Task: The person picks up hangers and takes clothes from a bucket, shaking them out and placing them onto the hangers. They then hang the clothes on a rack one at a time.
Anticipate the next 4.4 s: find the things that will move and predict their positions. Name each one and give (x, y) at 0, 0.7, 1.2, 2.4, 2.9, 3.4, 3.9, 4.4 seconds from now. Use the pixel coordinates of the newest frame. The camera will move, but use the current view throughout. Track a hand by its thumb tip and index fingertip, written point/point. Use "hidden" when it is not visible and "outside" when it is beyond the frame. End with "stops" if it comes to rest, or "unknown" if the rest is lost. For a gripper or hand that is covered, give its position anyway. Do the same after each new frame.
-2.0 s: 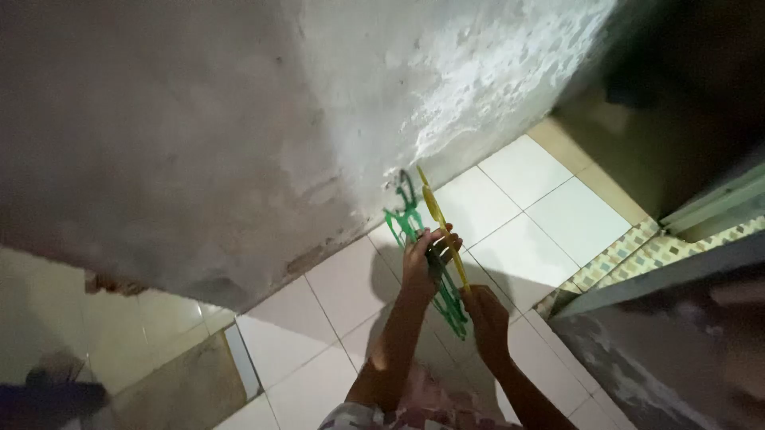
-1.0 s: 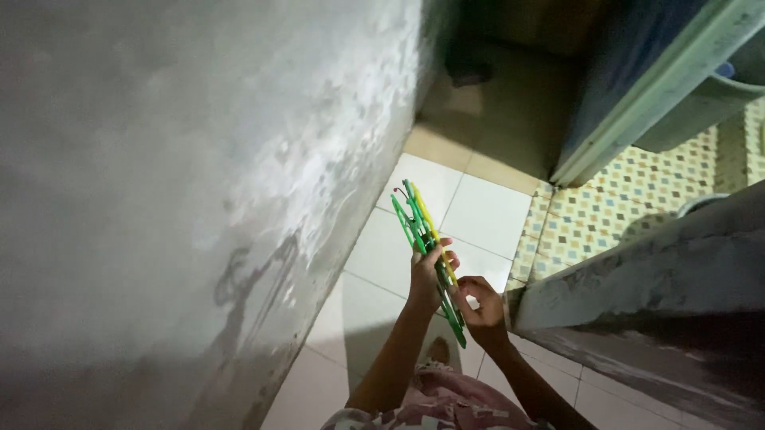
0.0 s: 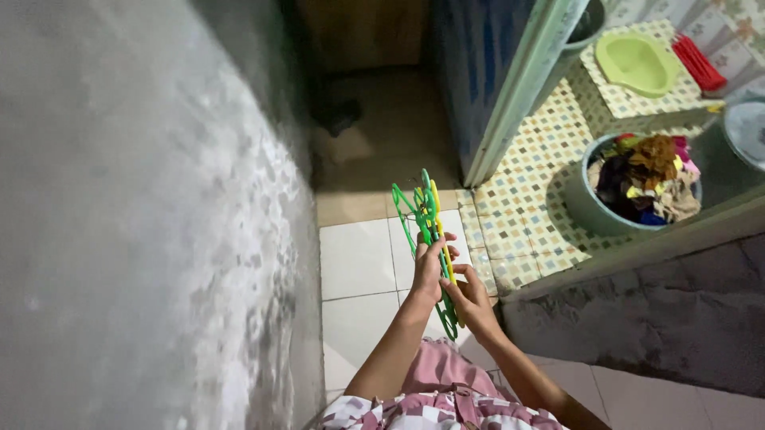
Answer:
yellow plastic hanger: (442, 245) (545, 164) (630, 109) (626, 92) (650, 94) (665, 99) (681, 87) (713, 70)
bunch of green hangers: (428, 242) (538, 147) (630, 95) (624, 76) (654, 78) (672, 78) (685, 69) (721, 47)
left hand: (441, 238)/(440, 230) (543, 155)/(544, 151) (631, 105)/(629, 106) (611, 99)/(615, 106) (637, 102)/(637, 106) (650, 106)/(648, 107) (662, 96)/(660, 96) (676, 88)/(672, 91)
right hand: (446, 281)/(448, 273) (535, 187)/(535, 183) (613, 134)/(618, 132) (614, 90)/(622, 92) (651, 92)/(657, 94) (671, 99)/(673, 100) (684, 87)/(688, 88) (695, 84)/(703, 82)

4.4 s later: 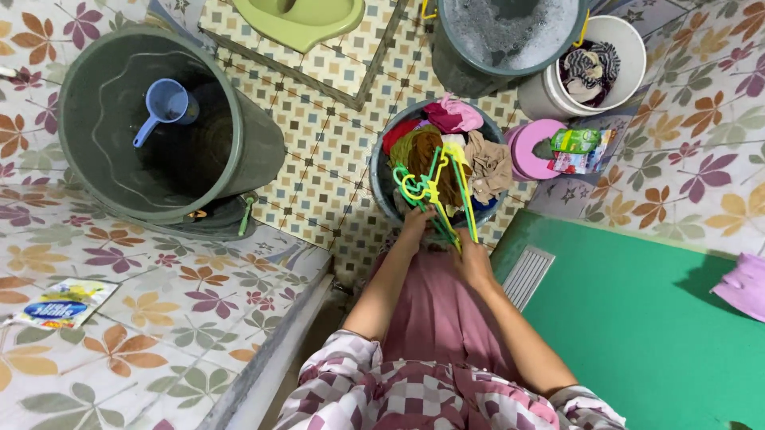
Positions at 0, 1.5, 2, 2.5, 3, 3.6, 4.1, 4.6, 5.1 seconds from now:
yellow plastic hanger: (452, 191) (463, 131) (461, 142) (468, 134) (467, 132) (478, 126) (480, 142) (488, 138) (472, 128)
bunch of green hangers: (435, 197) (450, 133) (447, 145) (460, 156) stops
olive green garment: (403, 148) (403, 148) (403, 148) (403, 148) (408, 143) (398, 136) (385, 147) (368, 144) (401, 157)
left hand: (434, 210)/(434, 211) (457, 165)/(461, 164) (444, 171)/(439, 165) (411, 180)/(408, 170) (403, 159)/(395, 157) (385, 146)/(383, 146) (367, 159)/(366, 160) (337, 156)/(339, 153) (343, 166)/(351, 164)
right hand: (451, 246)/(456, 230) (470, 180)/(474, 168) (465, 182)/(468, 175) (473, 174)/(475, 167) (480, 174)/(479, 172) (491, 169)/(489, 166) (495, 178)/(492, 176) (502, 180)/(498, 182) (460, 149)/(453, 144)

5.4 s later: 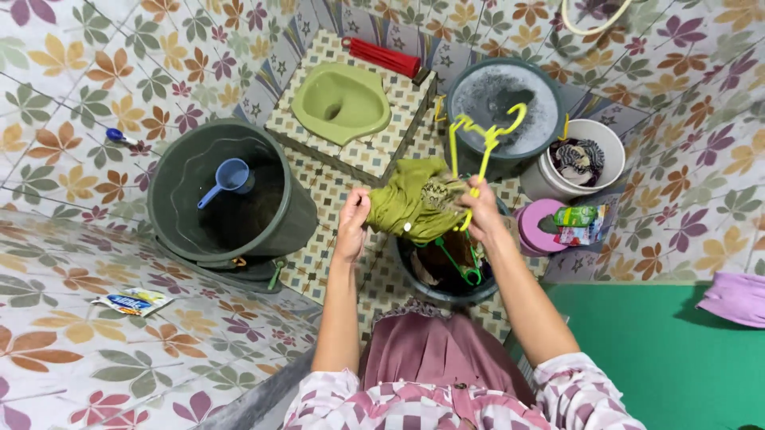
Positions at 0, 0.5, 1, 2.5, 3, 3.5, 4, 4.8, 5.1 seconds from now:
yellow plastic hanger: (475, 149) (478, 44) (408, 3) outside outside (342, 79) (314, 119) (337, 121) (335, 102)
olive green garment: (415, 201) (429, 189) (401, 125) (341, 137) (301, 131) (260, 156) (275, 143) (311, 137) (310, 133)
left hand: (366, 198)/(371, 196) (383, 207)/(380, 212) (353, 112)/(319, 95) (265, 110)/(255, 100) (204, 20)/(197, 10) (217, 40)/(212, 37) (224, 31)/(215, 24) (314, 86)/(315, 67) (318, 138)/(310, 55)
right hand: (458, 196)/(467, 180) (479, 121)/(495, 97) (419, 43)/(430, 1) outside (372, 58)/(379, 52) (364, 54)/(370, 66) (318, 95)/(332, 112) (319, 76)/(320, 90) (339, 72)/(338, 90)

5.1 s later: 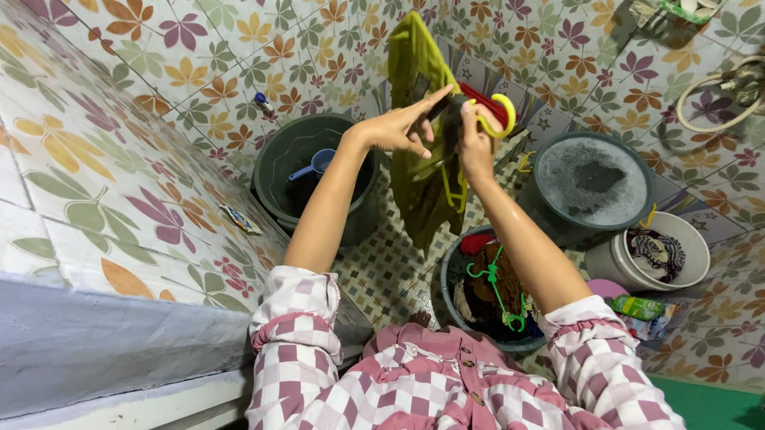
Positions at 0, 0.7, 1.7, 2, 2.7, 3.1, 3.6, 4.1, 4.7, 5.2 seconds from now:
yellow plastic hanger: (454, 131) (468, 141) (458, 111) (456, 105) (478, 110) (474, 103) (462, 135) (468, 136) (459, 122) (455, 140)
olive green garment: (424, 149) (423, 140) (415, 156) (428, 174) (421, 169) (421, 168) (423, 168) (422, 171) (421, 171) (420, 183)
left hand: (428, 156)/(449, 88) (457, 101)/(448, 97) (432, 66)/(430, 70) (419, 101)/(401, 101) (392, 107)/(396, 116) (416, 93)/(403, 108) (406, 111)/(392, 106) (410, 133)/(406, 133) (408, 110)/(408, 116) (430, 145)/(417, 132)
right hand: (468, 109)/(461, 122) (472, 103)/(464, 112) (444, 135)/(454, 99) (447, 112)/(457, 95) (451, 111)/(465, 97) (421, 142)/(453, 104) (450, 127)/(463, 120) (455, 125)/(469, 120) (429, 150)/(444, 121) (455, 123)/(445, 126)

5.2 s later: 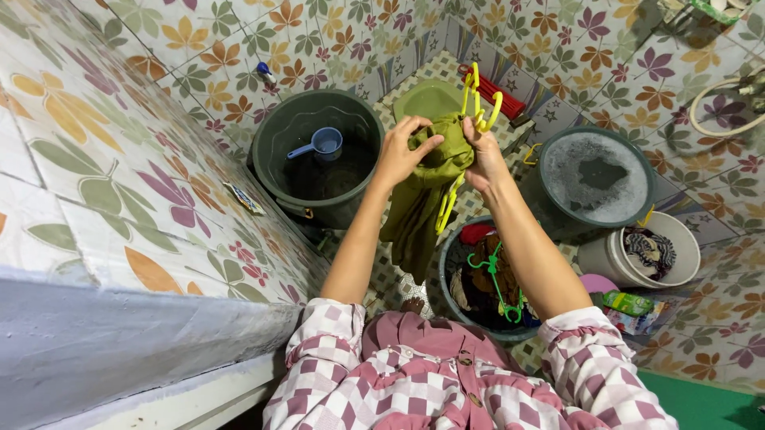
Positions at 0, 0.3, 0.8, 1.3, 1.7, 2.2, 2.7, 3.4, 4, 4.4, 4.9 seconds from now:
yellow plastic hanger: (466, 137) (479, 134) (482, 111) (501, 101) (480, 159) (493, 136) (469, 117) (480, 122) (464, 151) (477, 139) (474, 147)
olive green garment: (428, 179) (425, 173) (426, 168) (434, 183) (415, 191) (411, 166) (438, 188) (427, 192) (425, 192) (434, 183) (428, 195)
left hand: (441, 141)/(428, 126) (383, 112)/(390, 113) (401, 118)/(363, 70) (454, 117)/(451, 109) (451, 104)/(450, 95) (348, 91)/(344, 95) (444, 165)/(426, 150) (433, 129)/(441, 134) (426, 153)/(420, 149) (420, 156)/(418, 159) (424, 135)/(423, 142)
right hand: (467, 119)/(456, 122) (468, 114)/(481, 121) (468, 126)/(484, 108) (466, 125)/(490, 107) (433, 191)/(458, 174) (485, 154)/(495, 143) (472, 109)/(485, 103) (440, 167)/(463, 117) (462, 144)/(472, 135) (469, 140)/(476, 130) (441, 183)/(460, 139)

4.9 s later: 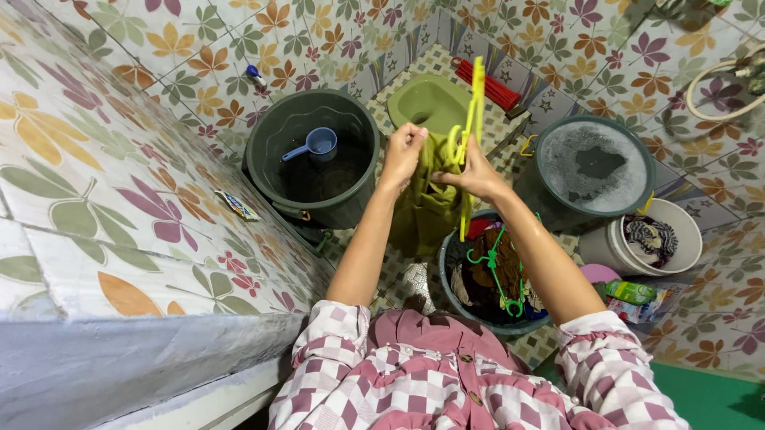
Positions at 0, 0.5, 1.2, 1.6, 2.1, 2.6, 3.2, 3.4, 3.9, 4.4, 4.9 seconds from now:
yellow plastic hanger: (471, 141) (466, 159) (498, 147) (469, 136) (464, 142) (458, 149) (467, 151) (474, 142) (452, 126) (458, 131) (480, 201)
olive green garment: (427, 191) (428, 199) (427, 170) (421, 184) (427, 194) (423, 198) (425, 185) (416, 180) (426, 192) (407, 204) (385, 198)
left hand: (420, 131)/(420, 137) (431, 167)/(424, 164) (373, 120)/(368, 121) (405, 137)/(402, 144) (414, 156)/(412, 159) (410, 145)/(408, 146) (378, 142)/(384, 139) (356, 135)/(352, 135) (438, 158)/(424, 134) (428, 139)/(431, 126) (390, 100)/(388, 96)
right hand: (440, 178)/(457, 133) (459, 166)/(471, 149) (486, 142)/(503, 136) (435, 162)/(455, 136) (444, 157)/(462, 143) (430, 171)/(442, 140) (456, 161)/(465, 147) (460, 141)/(472, 141) (456, 131)/(450, 126) (466, 123)/(459, 138) (500, 181)/(483, 194)

